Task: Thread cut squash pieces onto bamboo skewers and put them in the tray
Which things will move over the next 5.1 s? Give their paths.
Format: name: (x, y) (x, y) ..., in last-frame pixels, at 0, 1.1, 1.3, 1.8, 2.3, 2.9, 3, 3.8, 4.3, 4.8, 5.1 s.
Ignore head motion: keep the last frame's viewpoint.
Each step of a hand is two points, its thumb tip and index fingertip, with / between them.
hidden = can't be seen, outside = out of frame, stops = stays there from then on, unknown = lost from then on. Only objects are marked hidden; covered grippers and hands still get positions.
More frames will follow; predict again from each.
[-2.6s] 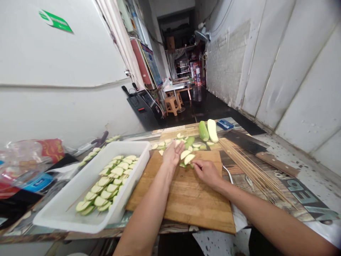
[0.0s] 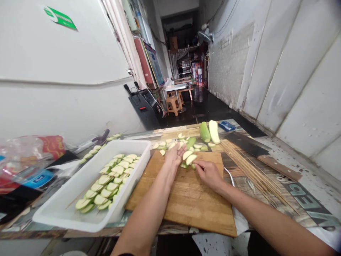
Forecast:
bamboo skewer with squash slices: (189, 157) (191, 155) (191, 156) (202, 146) (225, 129) (205, 142) (202, 144) (191, 156) stops
half-moon squash slice: (181, 145) (183, 145) (183, 145) (195, 148) (208, 152) (242, 166) stops
left hand: (179, 144)/(179, 143) (183, 146)/(183, 145) (184, 146)/(182, 145) (171, 143)/(170, 142) (206, 156)/(205, 147) (190, 150)/(193, 151) (192, 152)/(194, 149) (175, 140)/(174, 143) (176, 141)/(177, 143) stops
right hand: (196, 165)/(190, 167) (197, 162)/(194, 166) (198, 163)/(195, 169) (206, 153)/(202, 155) (226, 139)/(222, 137) (209, 151)/(204, 150) (207, 153)/(202, 152) (199, 164)/(193, 164) stops

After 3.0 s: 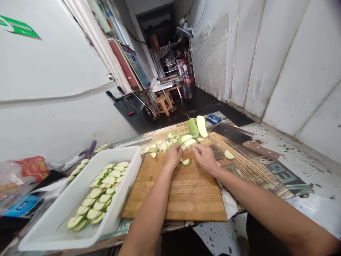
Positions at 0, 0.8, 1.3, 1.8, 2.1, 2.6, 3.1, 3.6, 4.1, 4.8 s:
bamboo skewer with squash slices: (189, 141) (180, 153) (179, 155) (179, 155) (180, 155) (180, 155) (179, 156) (180, 155) stops
left hand: (182, 149)/(184, 146) (163, 141)/(162, 144) (165, 142)/(165, 143) (165, 141)/(164, 143) (166, 141)/(164, 143) (168, 141)/(167, 142) (166, 141)/(166, 142) (168, 141)/(168, 142) (165, 139)/(168, 138) (168, 141)/(168, 141)
right hand: (194, 148)/(190, 149) (188, 161)/(183, 161) (187, 162)/(183, 162) (187, 162)/(183, 162) (187, 162)/(183, 162) (188, 161)/(183, 161) (186, 162)/(183, 164) (186, 162)/(186, 166) (187, 159)/(185, 163) (188, 158)/(186, 164)

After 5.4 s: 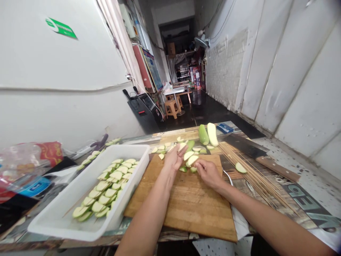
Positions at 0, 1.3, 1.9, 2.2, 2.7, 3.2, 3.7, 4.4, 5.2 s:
bamboo skewer with squash slices: (191, 158) (192, 153) (196, 145) (197, 146) (188, 147) (191, 147) (191, 145) (190, 150) (218, 133)
half-moon squash slice: (182, 146) (187, 147) (191, 139) (193, 141) (185, 141) (187, 140) (187, 138) (184, 143) (217, 126)
left hand: (180, 145)/(179, 144) (184, 145)/(187, 144) (180, 142)/(185, 143) (193, 147)/(195, 149) (191, 148)/(188, 146) (193, 148)/(193, 149) (194, 147)/(195, 147) (188, 143)/(191, 145) (193, 146)/(192, 142)
right hand: (197, 164)/(194, 169) (197, 161)/(196, 166) (204, 152)/(202, 156) (200, 156)/(200, 160) (197, 159)/(196, 165) (199, 158)/(199, 166) (200, 156)/(200, 163) (198, 159)/(196, 166) (221, 143)/(215, 145)

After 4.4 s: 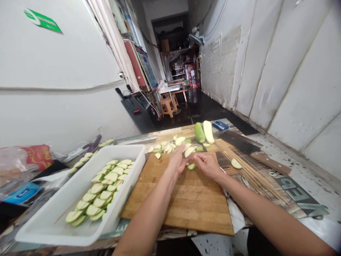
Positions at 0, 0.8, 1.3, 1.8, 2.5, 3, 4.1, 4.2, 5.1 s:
bamboo skewer with squash slices: (186, 148) (213, 130) (221, 127) (222, 127) (181, 159) stops
half-moon squash slice: (181, 141) (212, 123) (222, 121) (222, 121) (177, 155) stops
left hand: (184, 141)/(187, 143) (190, 144)/(189, 140) (197, 147)/(198, 147) (211, 146)/(209, 146) (164, 145)/(166, 145) (166, 146)/(165, 146) (168, 147)/(166, 146) stops
right hand: (195, 157)/(193, 163) (216, 140)/(211, 142) (223, 139)/(217, 138) (224, 138)/(218, 138) (192, 168)/(191, 175) stops

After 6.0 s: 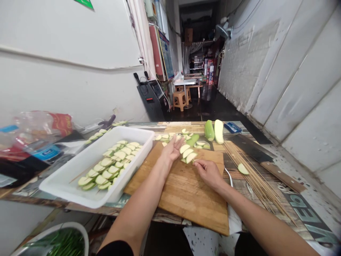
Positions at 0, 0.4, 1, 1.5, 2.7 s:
left hand: (175, 136)/(178, 137) (178, 137)/(178, 138) (180, 138)/(179, 137) (182, 139)/(184, 139) (181, 136)/(184, 138)

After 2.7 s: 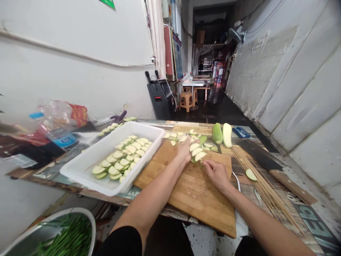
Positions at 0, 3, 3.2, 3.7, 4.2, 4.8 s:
bare bamboo skewer: hidden (252, 159) (254, 156) (224, 142) stops
left hand: (191, 136)/(194, 138) (183, 143)/(185, 138) (180, 140)/(180, 136) (193, 136)/(193, 133) (205, 143)/(204, 138) (207, 145)/(210, 141)
right hand: (204, 163)/(200, 166) (259, 173)/(259, 171) (262, 172)/(263, 170) (225, 156)/(220, 153) (226, 156)/(221, 156) (226, 156)/(221, 156)

